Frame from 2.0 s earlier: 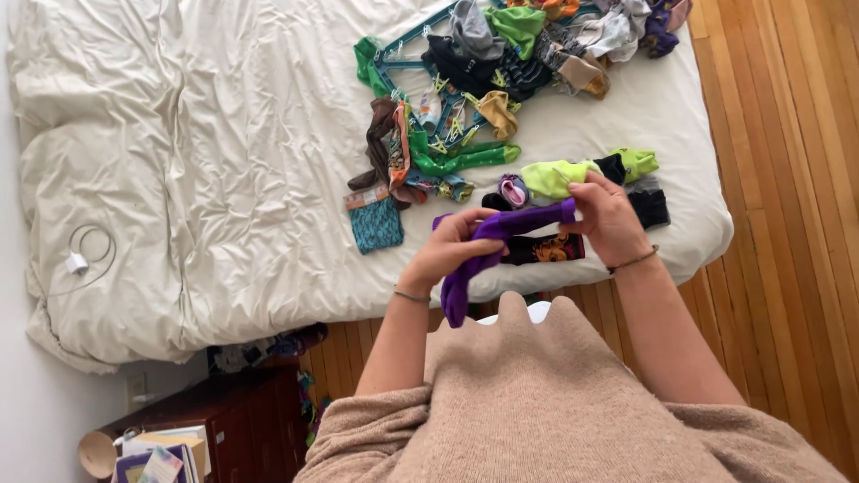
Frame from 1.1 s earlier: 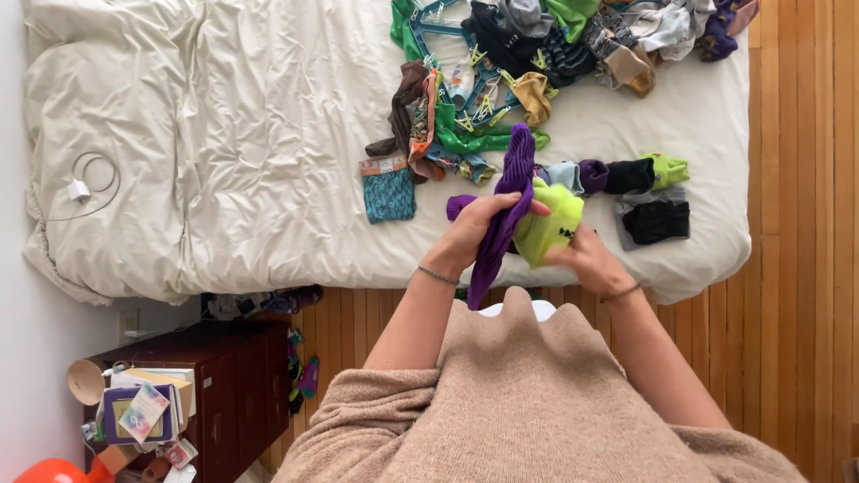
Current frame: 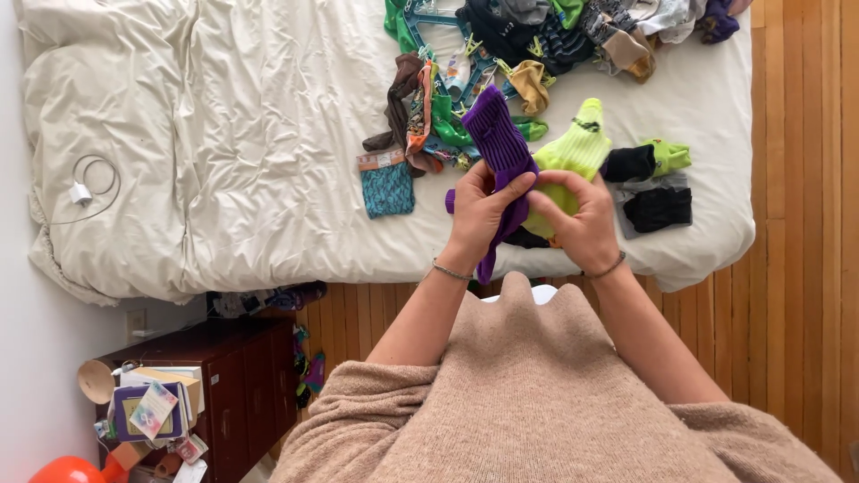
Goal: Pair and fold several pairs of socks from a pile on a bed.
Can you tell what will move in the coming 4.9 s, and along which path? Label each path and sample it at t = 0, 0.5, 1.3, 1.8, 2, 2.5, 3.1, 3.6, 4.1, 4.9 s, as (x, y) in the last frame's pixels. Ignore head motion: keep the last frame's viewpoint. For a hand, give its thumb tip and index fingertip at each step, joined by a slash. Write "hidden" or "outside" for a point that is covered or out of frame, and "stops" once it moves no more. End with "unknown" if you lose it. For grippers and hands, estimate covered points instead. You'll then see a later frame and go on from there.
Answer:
purple sock: (507, 172) (508, 174) (500, 182) (494, 194) (515, 184) (528, 196) (522, 195) (524, 183) (533, 184) (530, 179)
neon yellow sock: (569, 164) (561, 166) (551, 184) (547, 179) (539, 228) (574, 195) (548, 230) (541, 224) (541, 232) (546, 220)
left hand: (526, 177)/(522, 164) (503, 164)/(516, 164) (488, 162)/(491, 148) (504, 171)/(498, 158) (502, 167)/(500, 150) (501, 183)/(510, 190) (505, 179)/(501, 172) (497, 176)/(488, 180) (519, 193)/(523, 193) (503, 180)/(502, 178)
right hand: (537, 194)/(540, 181) (527, 200)/(531, 191) (549, 185)/(542, 183) (539, 194)/(530, 195) (555, 176)/(533, 178) (569, 183)/(561, 180) (543, 196)/(533, 190) (545, 193)/(536, 183) (541, 202)/(532, 191) (551, 185)/(549, 175)

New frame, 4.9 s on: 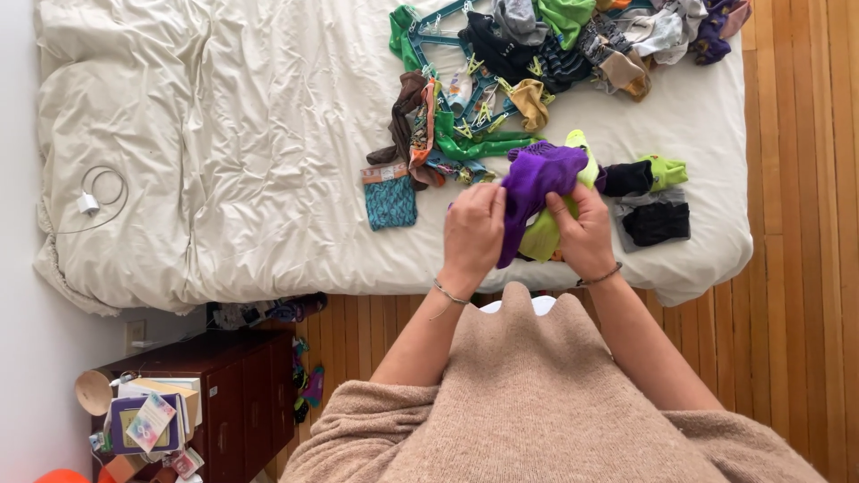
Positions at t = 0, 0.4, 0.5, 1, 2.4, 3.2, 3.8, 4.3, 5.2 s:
purple sock: (529, 188) (527, 188) (527, 187) (517, 193) (523, 197) (532, 199) (521, 176) (544, 181) (546, 183)
neon yellow sock: (545, 228) (549, 225) (551, 225) (566, 205) (556, 199) (572, 213) (536, 253) (535, 246) (541, 237)
left hand: (503, 189)/(502, 187) (501, 189)/(499, 185) (518, 200)/(516, 188) (504, 193)/(514, 178) (513, 204)/(522, 191) (528, 241)/(538, 181) (526, 207)/(518, 140) (538, 217)/(530, 196) (520, 196)/(516, 190)
right hand: (550, 194)/(547, 184) (555, 188)/(547, 178) (555, 188)/(549, 181) (552, 189)/(550, 185) (556, 196)/(546, 190) (578, 187)/(559, 193) (535, 223)/(523, 218) (553, 202)/(538, 201) (567, 190)/(547, 190)

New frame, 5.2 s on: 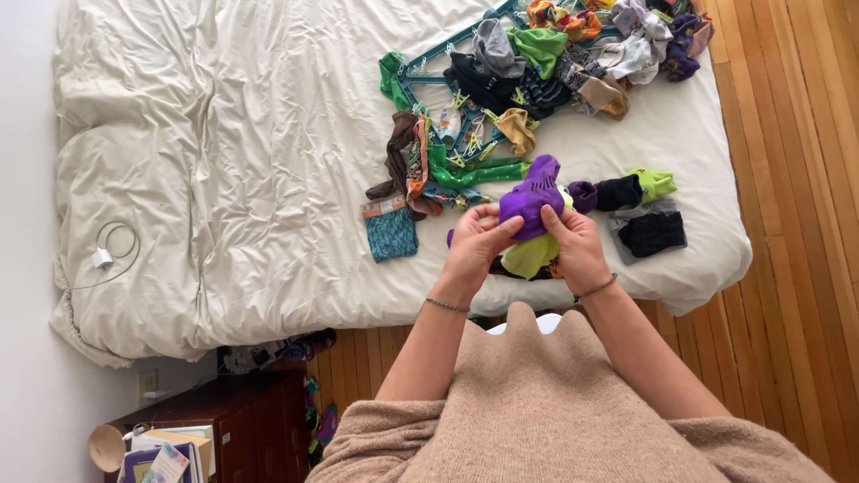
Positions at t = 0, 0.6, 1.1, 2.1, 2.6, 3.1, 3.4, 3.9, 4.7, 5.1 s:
purple sock: (530, 201) (488, 158) (466, 188) (525, 233) (539, 232) (532, 221) (530, 220) (557, 193) (536, 221) (520, 223)
neon yellow sock: (532, 252) (517, 225) (551, 206) (540, 191) (509, 246) (507, 179) (502, 205) (534, 183) (515, 196) (510, 194)
left hand: (507, 215)/(503, 210) (466, 224)/(473, 153) (469, 242)/(466, 166) (471, 250)/(472, 190) (492, 206)/(480, 182) (510, 210)/(502, 213) (497, 201)/(500, 206) (520, 263)/(526, 200) (506, 227)/(489, 209) (484, 204)/(490, 198)
right hand: (551, 206)/(533, 208) (532, 243)/(523, 198) (554, 233)/(566, 176) (556, 209)/(542, 208) (549, 214)/(540, 210) (545, 219)/(541, 206) (541, 211)/(548, 198) (564, 188)/(599, 163) (567, 195)/(563, 190) (550, 210)/(534, 211)

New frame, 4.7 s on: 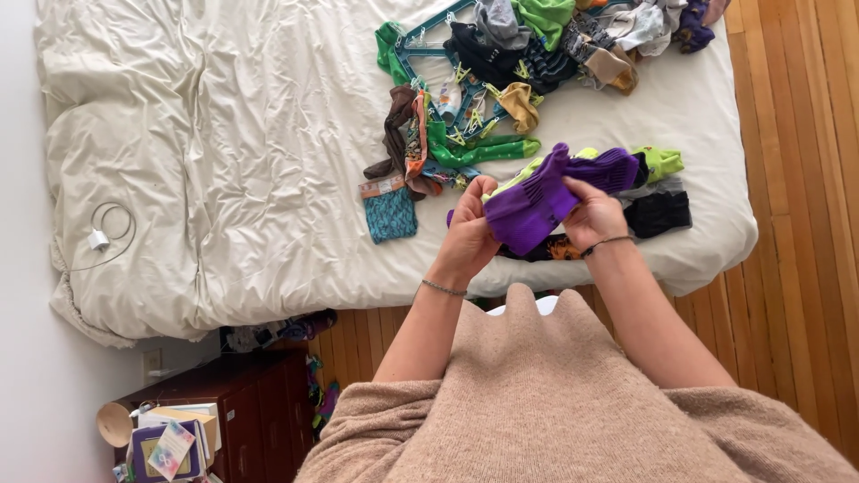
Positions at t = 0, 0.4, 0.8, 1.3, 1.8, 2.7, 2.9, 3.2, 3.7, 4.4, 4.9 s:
purple sock: (540, 204) (523, 206) (512, 227) (516, 209) (513, 217) (518, 207) (527, 218) (518, 199) (516, 209) (511, 207) (505, 218)
neon yellow sock: (518, 178) (513, 176) (505, 192) (494, 216) (481, 243) (525, 215) (535, 208) (551, 198) (554, 182) (483, 190) (493, 194)
left hand: (508, 211)/(491, 192) (486, 187)/(492, 180) (515, 187)/(514, 175) (522, 222)/(507, 183) (506, 183)/(505, 175) (521, 188)/(508, 170) (521, 186)/(522, 168) (522, 219)/(520, 173) (521, 196)/(509, 180) (528, 228)/(506, 178) (525, 216)/(494, 179)
right hand: (572, 176)/(567, 171) (554, 192)/(537, 194) (530, 221)/(534, 174) (525, 217)/(527, 186) (531, 193)/(535, 178) (541, 188)/(538, 162) (546, 182)/(535, 174) (532, 218)/(523, 175) (542, 200)/(543, 172) (543, 194)/(532, 188) (510, 220)/(510, 193)

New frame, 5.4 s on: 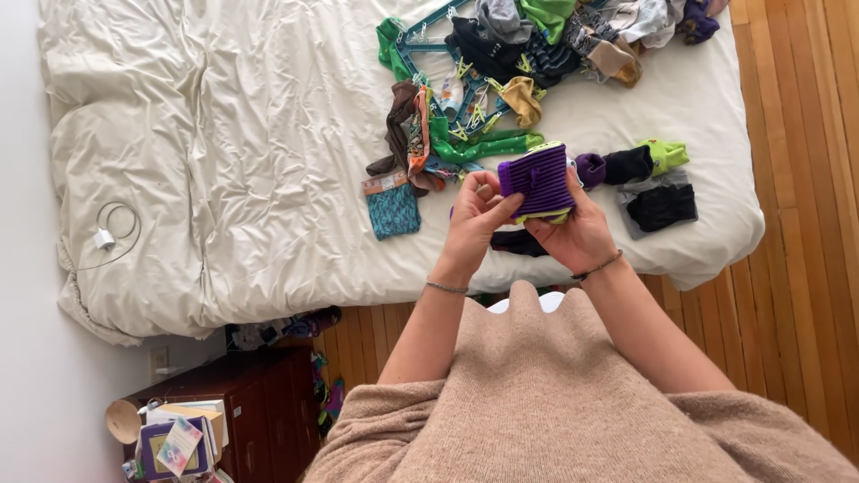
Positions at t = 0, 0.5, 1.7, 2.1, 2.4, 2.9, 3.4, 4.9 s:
purple sock: (537, 182) (540, 201) (517, 249) (517, 247) (553, 210) (526, 232) (528, 238) (534, 224)
neon yellow sock: (542, 215) (540, 236) (514, 255) (516, 257) (574, 183) (517, 230) (529, 227) (545, 226)
left hand: (515, 196)/(498, 184) (528, 214)/(517, 197) (504, 228)/(509, 215) (508, 223)/(489, 223) (509, 237)/(515, 225) (503, 200)/(499, 200) (519, 228)/(489, 236) (519, 227)/(518, 231)
right hand: (573, 166)/(541, 166) (569, 176)/(512, 182) (517, 254)/(511, 209) (515, 259)/(519, 227) (551, 232)/(550, 187) (516, 264)/(524, 238) (522, 241)/(550, 238) (533, 225)/(545, 188)

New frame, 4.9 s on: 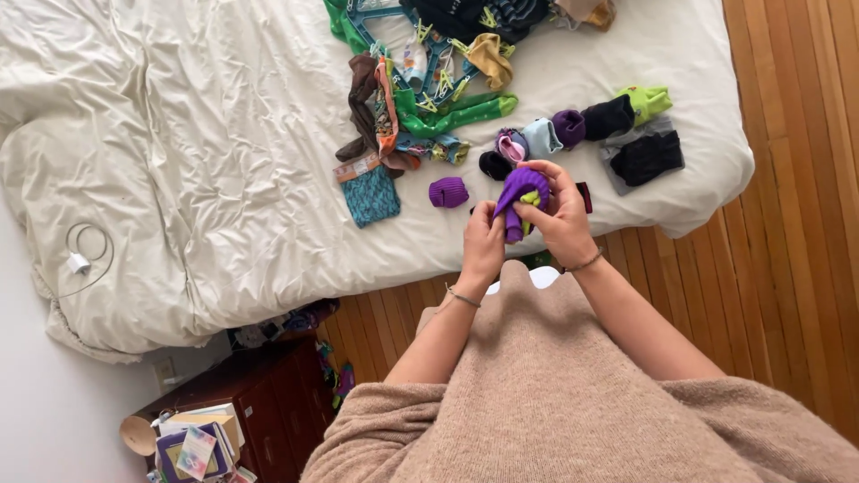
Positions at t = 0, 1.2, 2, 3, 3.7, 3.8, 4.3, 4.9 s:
purple sock: (521, 199) (571, 216) (589, 199) (639, 227) stops
green dotted sock: (446, 118) (446, 118) (446, 118) (446, 118) (442, 137) (443, 136) (449, 149) (454, 147)
left hand: (503, 209)/(503, 213) (572, 270)/(565, 265) (570, 241)/(563, 241) (470, 220)/(465, 224) (385, 144)/(374, 139) (389, 141)/(385, 142) (415, 142)/(427, 153) (423, 134)/(418, 146)
right hand: (517, 209)/(527, 167) (586, 215)/(581, 207) (616, 191)/(620, 183) (488, 215)/(487, 211) (413, 146)/(417, 135) (416, 151)/(418, 142) (429, 150)/(434, 145) (423, 162)/(429, 153)

